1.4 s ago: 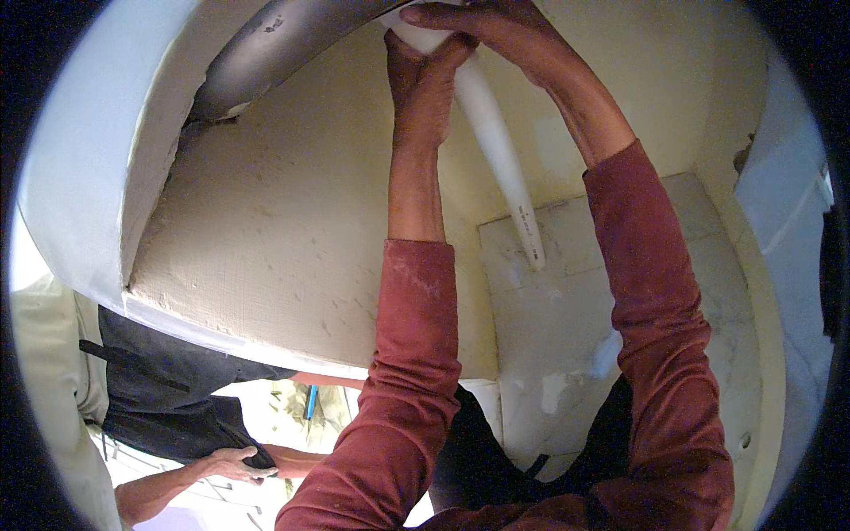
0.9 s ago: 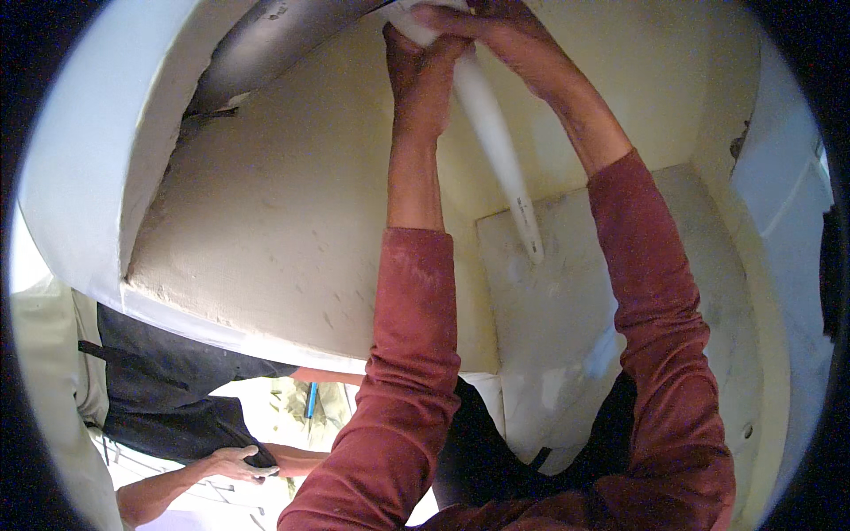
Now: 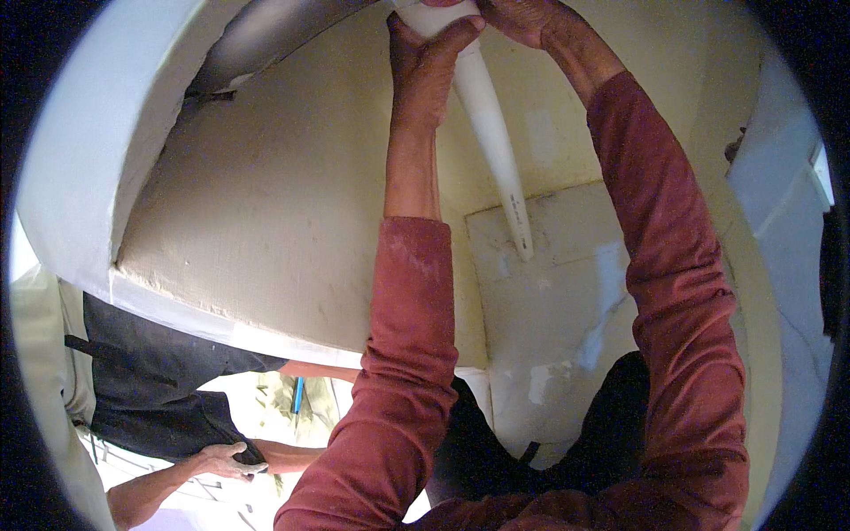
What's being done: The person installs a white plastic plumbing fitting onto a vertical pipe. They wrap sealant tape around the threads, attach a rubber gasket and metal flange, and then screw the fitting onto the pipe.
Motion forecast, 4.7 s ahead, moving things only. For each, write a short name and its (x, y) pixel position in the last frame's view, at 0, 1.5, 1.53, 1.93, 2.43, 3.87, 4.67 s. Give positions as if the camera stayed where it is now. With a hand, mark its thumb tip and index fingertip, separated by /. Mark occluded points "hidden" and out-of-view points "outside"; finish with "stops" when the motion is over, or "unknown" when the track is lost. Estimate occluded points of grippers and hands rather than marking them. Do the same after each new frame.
white plastic drain fitting: (436, 16) (418, 38) (416, 40) (423, 41) (416, 27) (411, 51) (404, 77)
left hand: (486, 24)/outside (475, 33)/outside (473, 33)/outside (468, 21)/outside (451, 41)/(435, 13) (422, 60)/(388, 42) (565, 358)/(560, 339)
right hand: outside (386, 21)/outside (383, 19)/outside (387, 12)/outside (410, 29)/outside (590, 190)/(588, 177) (612, 240)/(614, 233)

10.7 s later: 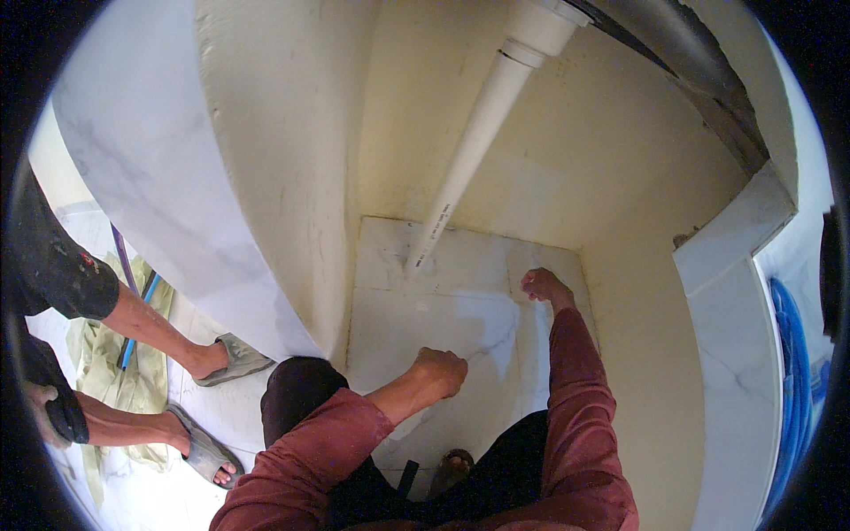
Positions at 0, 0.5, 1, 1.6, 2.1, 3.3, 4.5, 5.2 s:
right hand: (523, 288)/(526, 290) (521, 288)/(523, 287) (523, 287)/(528, 290) (526, 287)/(527, 288) (524, 290)/(528, 291) (522, 289)/(526, 289) (523, 290)/(526, 289) (523, 262)/(536, 254)

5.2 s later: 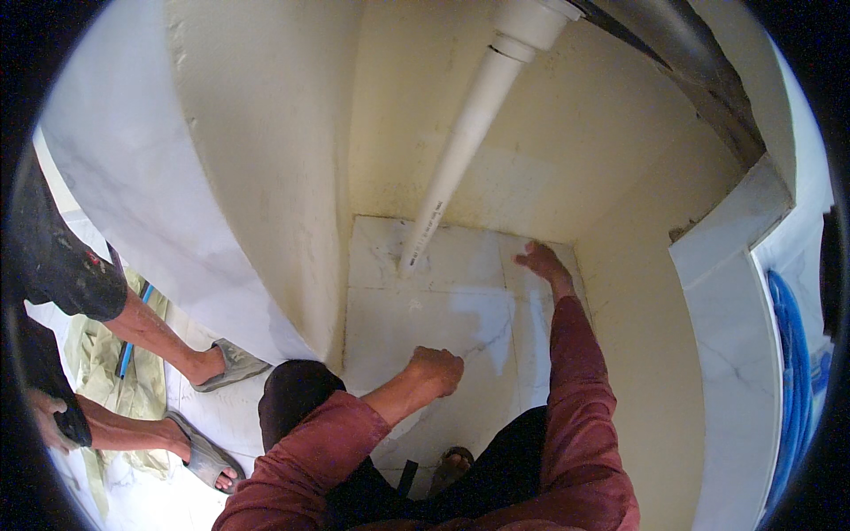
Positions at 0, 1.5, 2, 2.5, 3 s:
right hand: (514, 257)/(526, 248) (552, 7)/(531, 2) (547, 12)/(542, 13) (585, 36)/(562, 31) (578, 38)/(583, 38)

